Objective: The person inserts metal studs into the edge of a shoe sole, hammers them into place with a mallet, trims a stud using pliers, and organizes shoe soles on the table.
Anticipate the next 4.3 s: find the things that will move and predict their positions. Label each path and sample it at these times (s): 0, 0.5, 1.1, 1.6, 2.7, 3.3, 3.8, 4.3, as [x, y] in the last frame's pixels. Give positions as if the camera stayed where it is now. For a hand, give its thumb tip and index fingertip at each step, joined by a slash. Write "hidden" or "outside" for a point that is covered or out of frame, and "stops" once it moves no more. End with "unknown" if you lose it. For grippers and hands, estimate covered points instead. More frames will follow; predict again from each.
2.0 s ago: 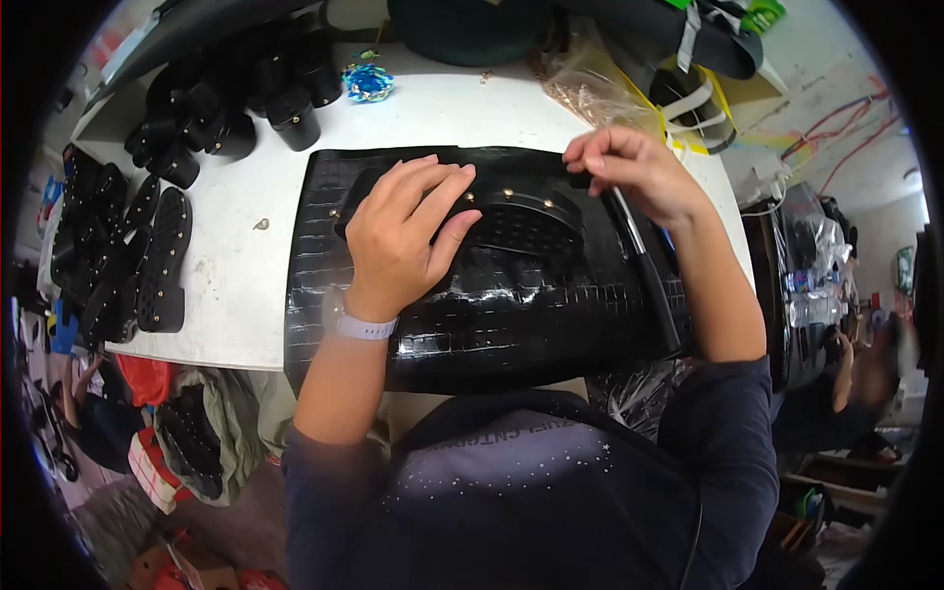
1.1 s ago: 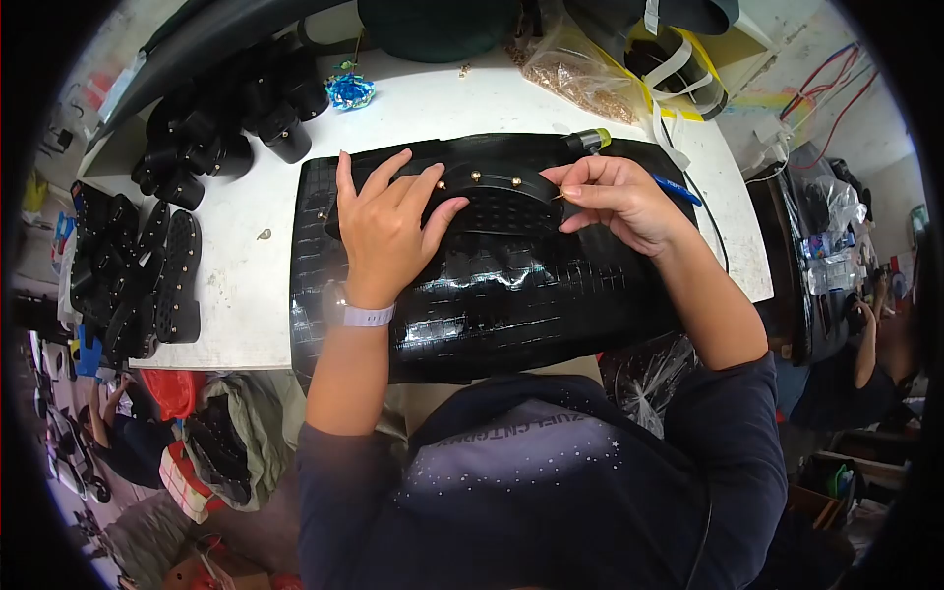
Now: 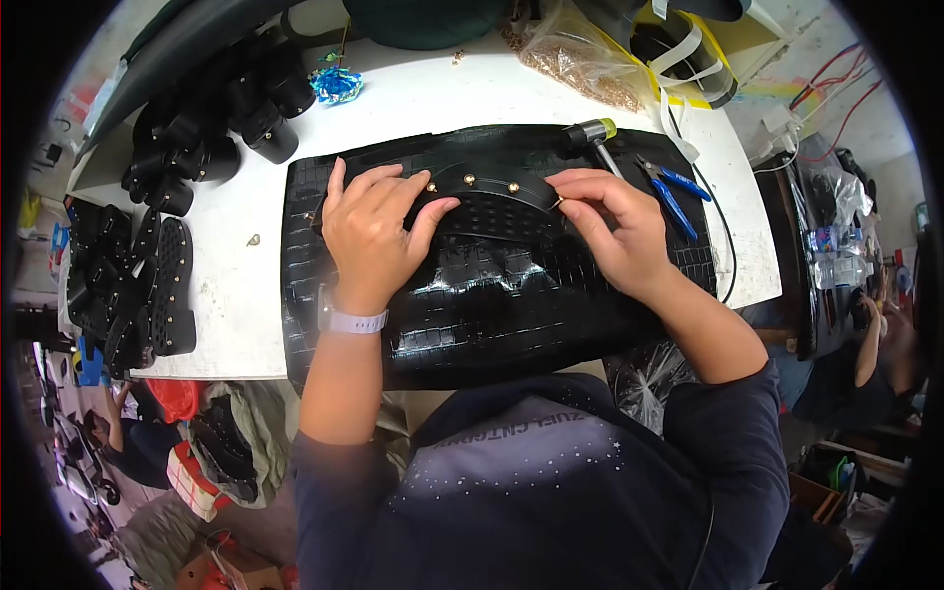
black studded shoe sole: [462, 208] [463, 209] [464, 210] [464, 210] [462, 208] [440, 203] [445, 190] [442, 192]
mallet with yellow and black head: [612, 167] [612, 167] [612, 167] [612, 167] [624, 211] [621, 93] [437, 229] [443, 221]
left hand: [445, 202]/[426, 178] [446, 202]/[427, 178] [446, 203]/[427, 178] [451, 204]/[425, 180] [461, 218]/[447, 155] [360, 238]/[332, 180] [400, 232]/[359, 177] [388, 240]/[378, 196]
right hand: [561, 211]/[562, 194] [550, 223]/[561, 198] [552, 220]/[557, 194] [552, 223]/[556, 200] [645, 242]/[657, 225] [671, 196]/[677, 157] [556, 252]/[550, 214] [561, 246]/[553, 212]

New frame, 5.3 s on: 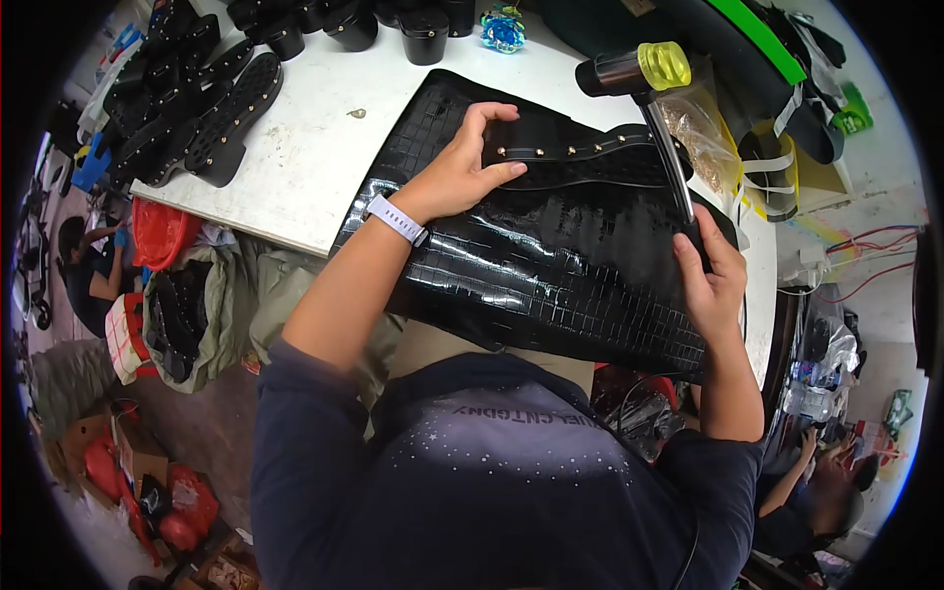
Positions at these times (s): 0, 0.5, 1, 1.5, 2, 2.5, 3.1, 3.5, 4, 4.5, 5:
black studded shoe sole: [584, 162] [590, 159] [589, 162] [594, 161] [592, 160] [591, 162] [594, 161] [593, 163] [611, 161] stops
mallet with yellow and black head: [667, 150] [609, 187] [682, 156] [681, 170] [730, 151] [721, 172] [681, 176] [656, 190] [697, 183] [678, 191] [671, 180]
left hand: [522, 169]/[518, 116] [524, 174]/[508, 110] [525, 177]/[529, 125] [543, 170]/[553, 125] [537, 169]/[542, 122] [537, 169]/[529, 105] [537, 174]/[545, 134] [537, 175]/[545, 136] [576, 172]/[603, 141] [586, 164]/[593, 153] [582, 163]/[579, 136]
right hand: [676, 240]/[683, 206] [655, 258]/[655, 228] [693, 250]/[701, 216] [696, 255]/[704, 223] [716, 251]/[729, 218] [699, 257]/[715, 225] [704, 255]/[706, 225] [688, 262]/[692, 235] [706, 260]/[710, 235] [693, 264]/[693, 242] [697, 251]/[700, 223]

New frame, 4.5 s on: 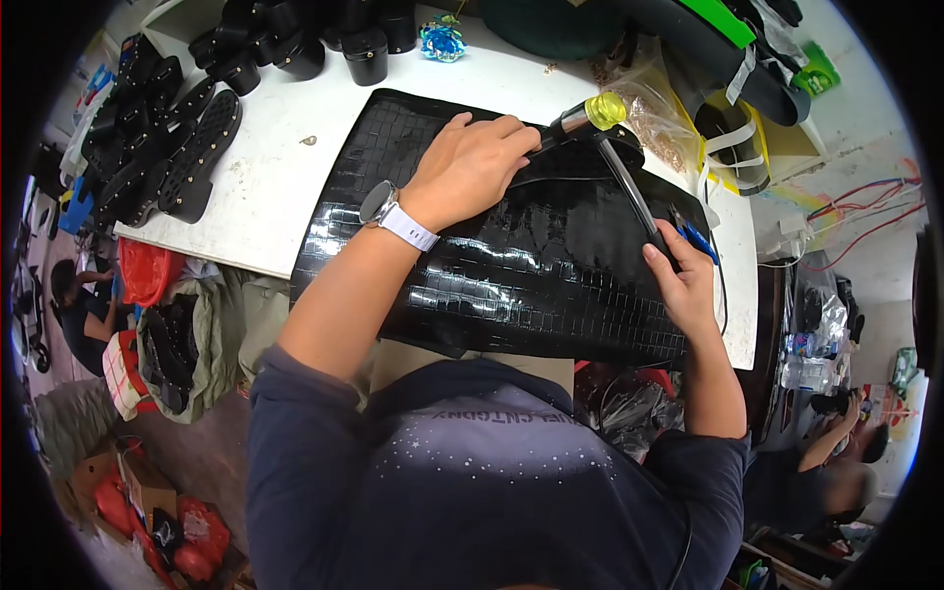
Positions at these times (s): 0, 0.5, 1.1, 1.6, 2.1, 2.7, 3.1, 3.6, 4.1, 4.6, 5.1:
black studded shoe sole: [543, 159] [537, 158] [538, 159] [533, 154] [532, 160] [520, 164] stops
mallet with yellow and black head: [622, 174] [614, 164] [633, 164] [612, 184] [610, 173] [648, 154] [534, 158] [521, 139] [526, 111] [500, 112] [505, 119]
left hand: [521, 160]/[527, 149] [518, 161]/[511, 134] [521, 162]/[524, 151] [520, 158]/[519, 135] [517, 163]/[511, 103] [433, 100]/[425, 74] [464, 190]/[450, 123] [460, 183]/[441, 146] [461, 181]/[455, 114] [459, 178]/[445, 126] [460, 182]/[449, 117]
right hand: [648, 247]/[647, 225] [650, 233]/[651, 204] [661, 238]/[662, 209] [651, 251]/[653, 222] [650, 238]/[649, 205] [667, 240]/[670, 208] [598, 224]/[593, 189] [594, 199]/[588, 165] [604, 188]/[600, 148] [590, 179]/[580, 138] [597, 174]/[586, 133]

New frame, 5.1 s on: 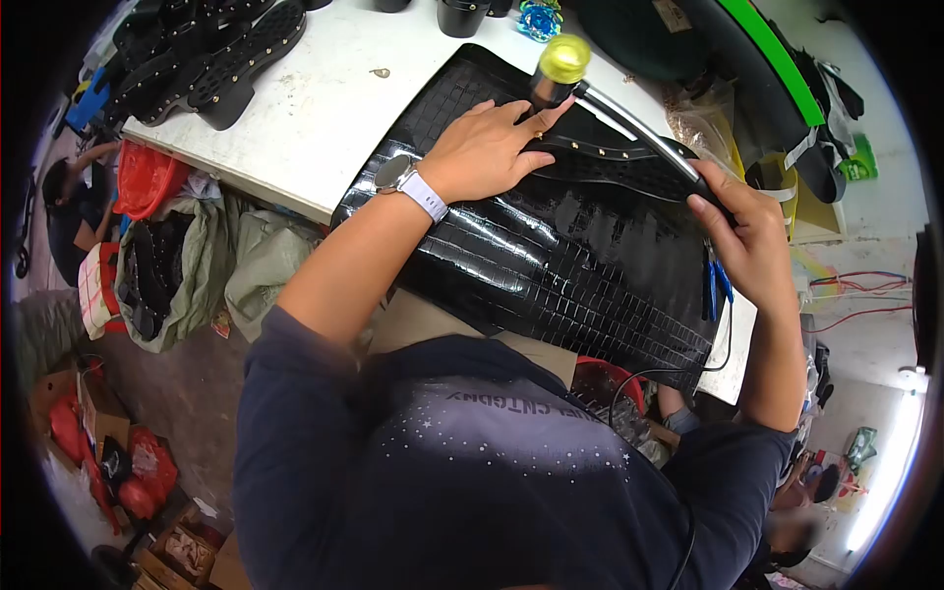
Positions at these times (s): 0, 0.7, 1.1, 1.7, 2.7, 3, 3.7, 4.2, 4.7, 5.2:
black studded shoe sole: [611, 164] [613, 165] [609, 164] [606, 155] [603, 153] [606, 152] [610, 156] [610, 154] [626, 160] [671, 174]
mallet with yellow and black head: [627, 121] [610, 94] [623, 109] [627, 121] [615, 112] [611, 114] [635, 74] [630, 67] [709, 191] [682, 238]
left hand: [544, 162]/[552, 96] [548, 165]/[551, 87] [547, 161]/[558, 93] [531, 130]/[532, 115] [522, 159]/[516, 86] [546, 149]/[541, 100] [547, 143]/[581, 88] [545, 148]/[543, 81] [544, 165]/[549, 94] [581, 176]/[589, 92]
right hand: [696, 201]/[696, 162] [696, 179]/[691, 136] [698, 192]/[698, 155] [670, 189]/[677, 161] [675, 178]/[677, 148] [678, 177]/[675, 150] [698, 146]/[698, 116] [690, 147]/[687, 118] [712, 239]/[720, 223] [701, 290]/[713, 292]

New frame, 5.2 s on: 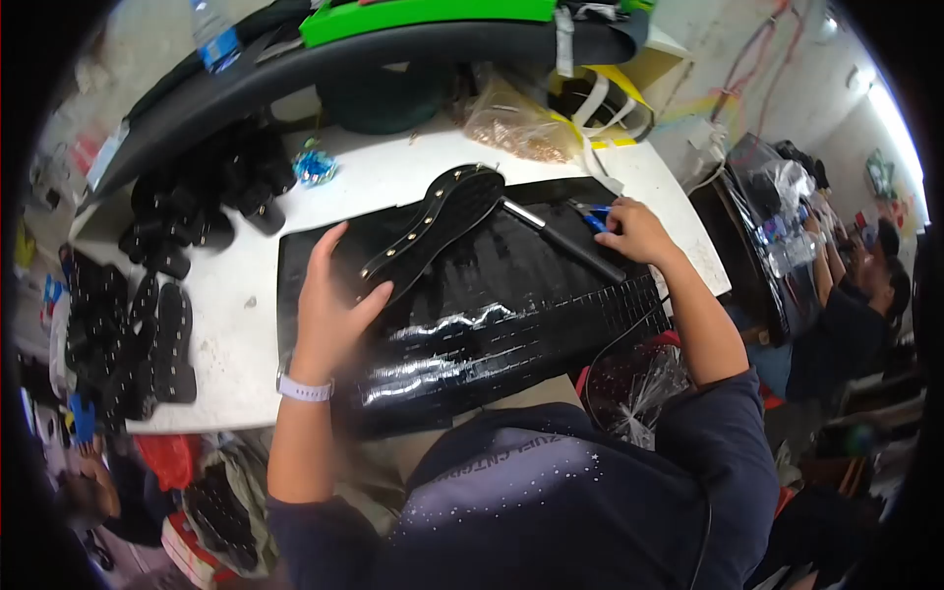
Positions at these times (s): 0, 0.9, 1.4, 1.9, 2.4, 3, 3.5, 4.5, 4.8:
black studded shoe sole: [420, 236] [430, 263] [434, 265] [437, 263] [439, 262] [440, 259] [442, 257] [435, 256] [426, 244]
mallet with yellow and black head: [549, 232] [549, 232] [549, 232] [549, 232] [549, 232] [549, 232] [549, 232] [535, 221] [557, 203]
blue-handled cutting pliers: [593, 217] [455, 322] [464, 327] [465, 331] [468, 329] [468, 328] [464, 329] [578, 231] [578, 231]
left hand: [385, 288]/[342, 227] [436, 329]/[410, 272] [443, 329]/[412, 276] [443, 332]/[414, 275] [442, 330]/[415, 274] [443, 330]/[414, 275] [443, 330]/[414, 274] [402, 312]/[381, 254] [381, 293]/[358, 234]
right hand: [600, 241]/[614, 231] [476, 348]/[482, 324] [478, 349]/[487, 331] [476, 350]/[486, 332] [475, 354]/[488, 335] [470, 353]/[486, 338] [468, 354]/[482, 340] [568, 255]/[577, 232] [570, 227]/[578, 215]

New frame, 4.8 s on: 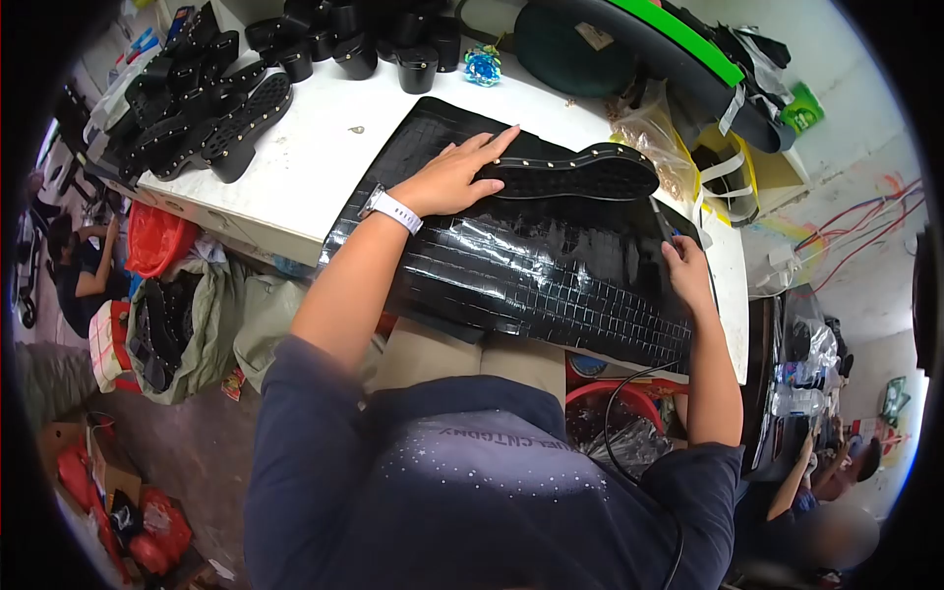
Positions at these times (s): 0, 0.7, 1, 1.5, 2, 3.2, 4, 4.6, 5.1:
black studded shoe sole: [563, 173] [561, 180] [559, 179] [559, 180] [559, 181] [559, 178] [578, 174] stops
mallet with yellow and black head: [661, 221] [582, 154] [569, 166] [634, 102] [575, 172] [565, 193] [676, 196] [649, 184] [651, 186]
left hand: [499, 186]/[514, 129] [498, 190]/[487, 132] [499, 192]/[490, 139] [499, 187]/[491, 135] [500, 190]/[493, 136] [500, 198]/[494, 148] [522, 190]/[537, 129] [566, 180]/[595, 149] [564, 178]/[589, 149]
right hand: [662, 245]/[669, 242] [643, 238]/[635, 225] [636, 235]/[627, 214] [668, 212]/[660, 177] [648, 249]/[639, 212] [633, 266]/[625, 236] [680, 290]/[688, 266] [684, 262]/[691, 237] [689, 261]/[695, 235]

